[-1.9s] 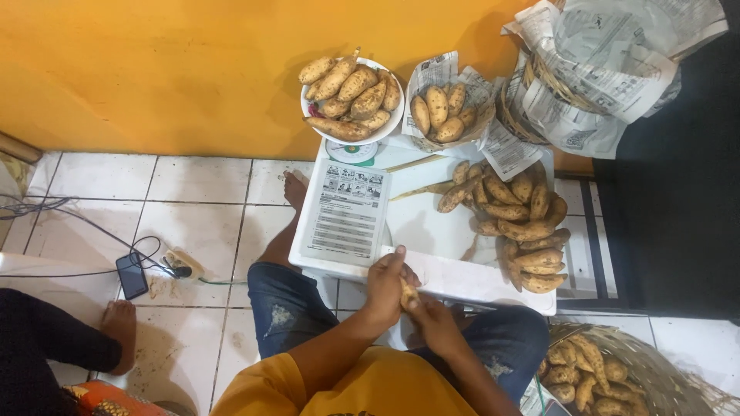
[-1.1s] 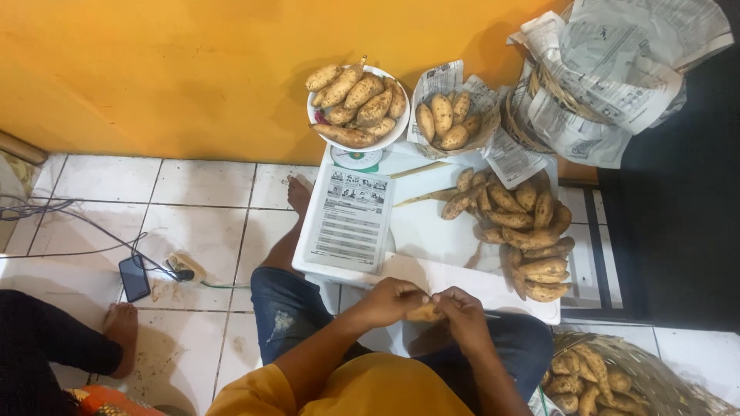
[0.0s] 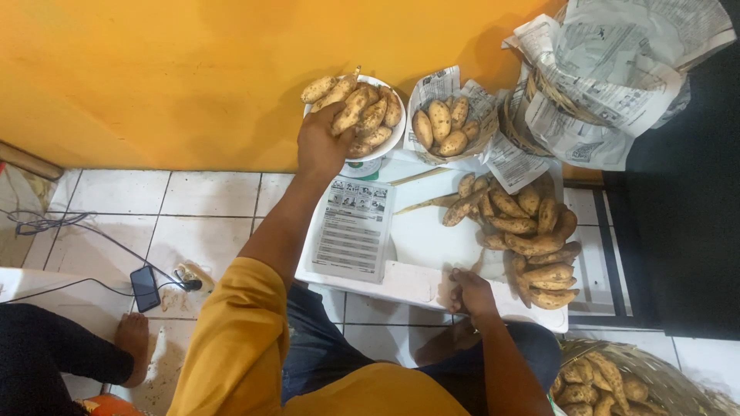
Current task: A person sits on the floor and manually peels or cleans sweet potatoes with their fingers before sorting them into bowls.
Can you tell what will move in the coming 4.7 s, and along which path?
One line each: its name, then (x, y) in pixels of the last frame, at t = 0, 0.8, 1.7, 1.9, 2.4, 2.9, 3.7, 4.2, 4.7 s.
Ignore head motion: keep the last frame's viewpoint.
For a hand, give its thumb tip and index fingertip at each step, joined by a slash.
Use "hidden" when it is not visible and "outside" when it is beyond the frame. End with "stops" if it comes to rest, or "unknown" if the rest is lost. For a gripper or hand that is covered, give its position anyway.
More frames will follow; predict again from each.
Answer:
pale tapered sweet potato: (350, 111) (356, 113) (354, 114) (354, 114) (354, 114) (354, 114) (372, 92) (432, 117) (420, 108)
left hand: (353, 131)/(342, 107) (359, 129)/(350, 107) (343, 129)/(317, 108) (323, 181)/(288, 174) (353, 230)/(324, 224) stops
right hand: (455, 271)/(451, 280) (456, 271)/(451, 278) (457, 271)/(452, 278) (458, 271)/(453, 276) (450, 275)/(446, 285) (378, 163)/(379, 146) (378, 110)/(378, 82) (426, 137)/(443, 136) (365, 139)/(359, 125)

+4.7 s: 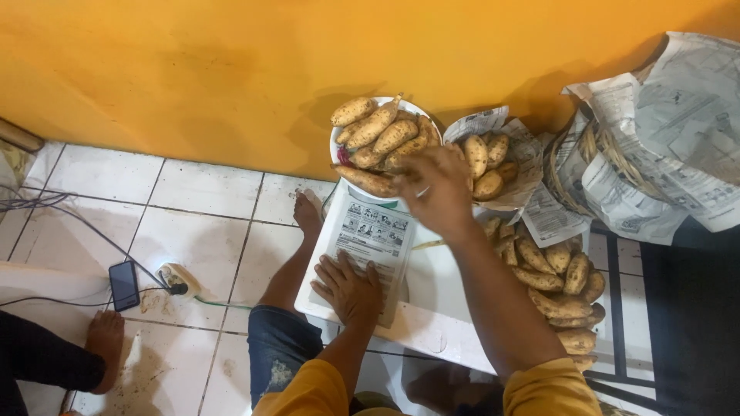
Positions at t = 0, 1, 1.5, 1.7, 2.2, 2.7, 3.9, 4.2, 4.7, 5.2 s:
long brownish sweet potato: (367, 180) (395, 164) (474, 152) stops
dirt-speckled sweet potato: (406, 151) (406, 151) (406, 151) (406, 151) (401, 157) (400, 159) (410, 169) (489, 145) (486, 144) (498, 152)
right hand: (403, 178)/(400, 163) (396, 185)/(407, 167) (477, 171)/(487, 164) (478, 169)/(488, 158) (398, 182)/(400, 146) (391, 178)/(402, 151) (405, 176)/(412, 155) (489, 148)/(509, 134) (470, 143)/(477, 127) (404, 155)/(394, 117)

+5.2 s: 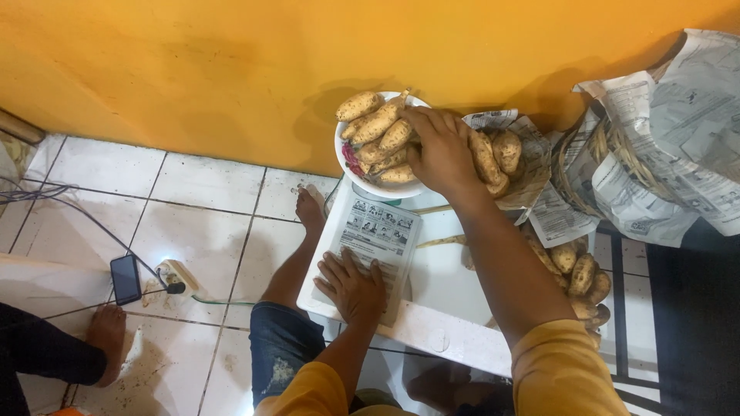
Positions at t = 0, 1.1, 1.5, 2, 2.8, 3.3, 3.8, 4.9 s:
plump spotted sweet potato: (398, 134) (511, 143) (506, 149) stops
long sweet potato with root tip: (378, 121) (378, 121) (378, 121) (378, 121) (383, 119) (506, 125) (504, 153) (504, 149)
right hand: (410, 152)/(400, 114) (527, 144)/(547, 128) (472, 192)/(475, 188) (438, 157)/(443, 147) (402, 123)/(380, 111) (491, 149)/(513, 129) (492, 176)/(520, 151) (498, 167)/(516, 150)

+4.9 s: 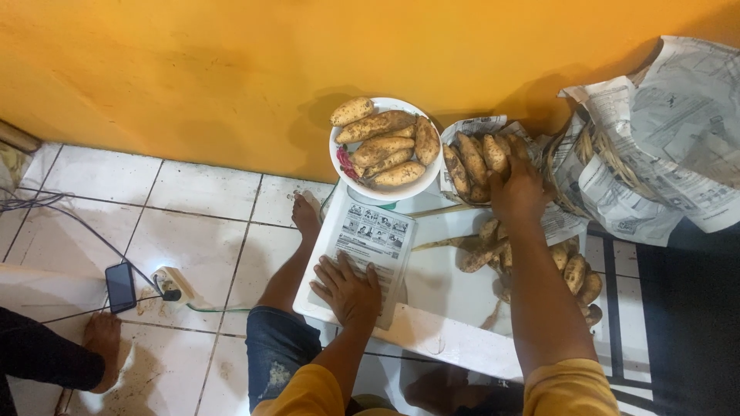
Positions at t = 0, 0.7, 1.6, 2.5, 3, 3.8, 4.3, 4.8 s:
long sweet potato with root tip: (495, 155) (420, 132) (415, 148) (415, 148) hidden hidden hidden hidden
short pale oval sweet potato: (353, 111) (353, 111) (353, 111) (353, 111) (351, 113) (356, 108) (368, 110) (369, 101)
right hand: (489, 173)/(506, 156) (413, 147)/(431, 133) (467, 160)/(468, 160) (434, 138)/(434, 129) (345, 127)/(354, 90) (352, 128)/(357, 95) (363, 132)/(369, 95) (359, 121)/(369, 85)

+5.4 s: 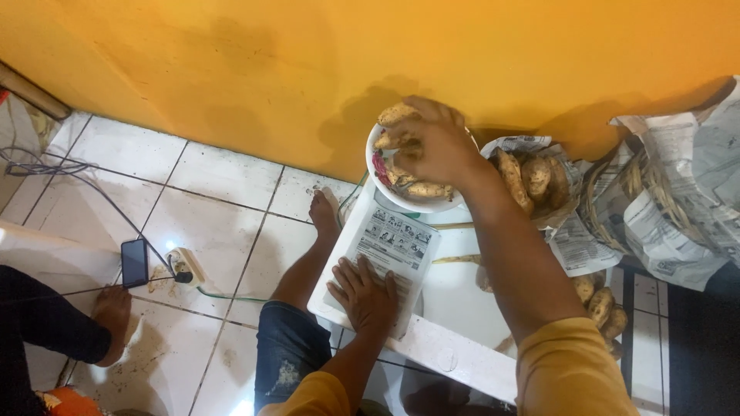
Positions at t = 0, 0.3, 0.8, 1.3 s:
thick tan sweet potato: (402, 171) (408, 165) (427, 148) (414, 167)
right hand: (395, 163)/(392, 138) (417, 181)/(400, 154) (433, 169)/(417, 139) (429, 167)/(411, 139)

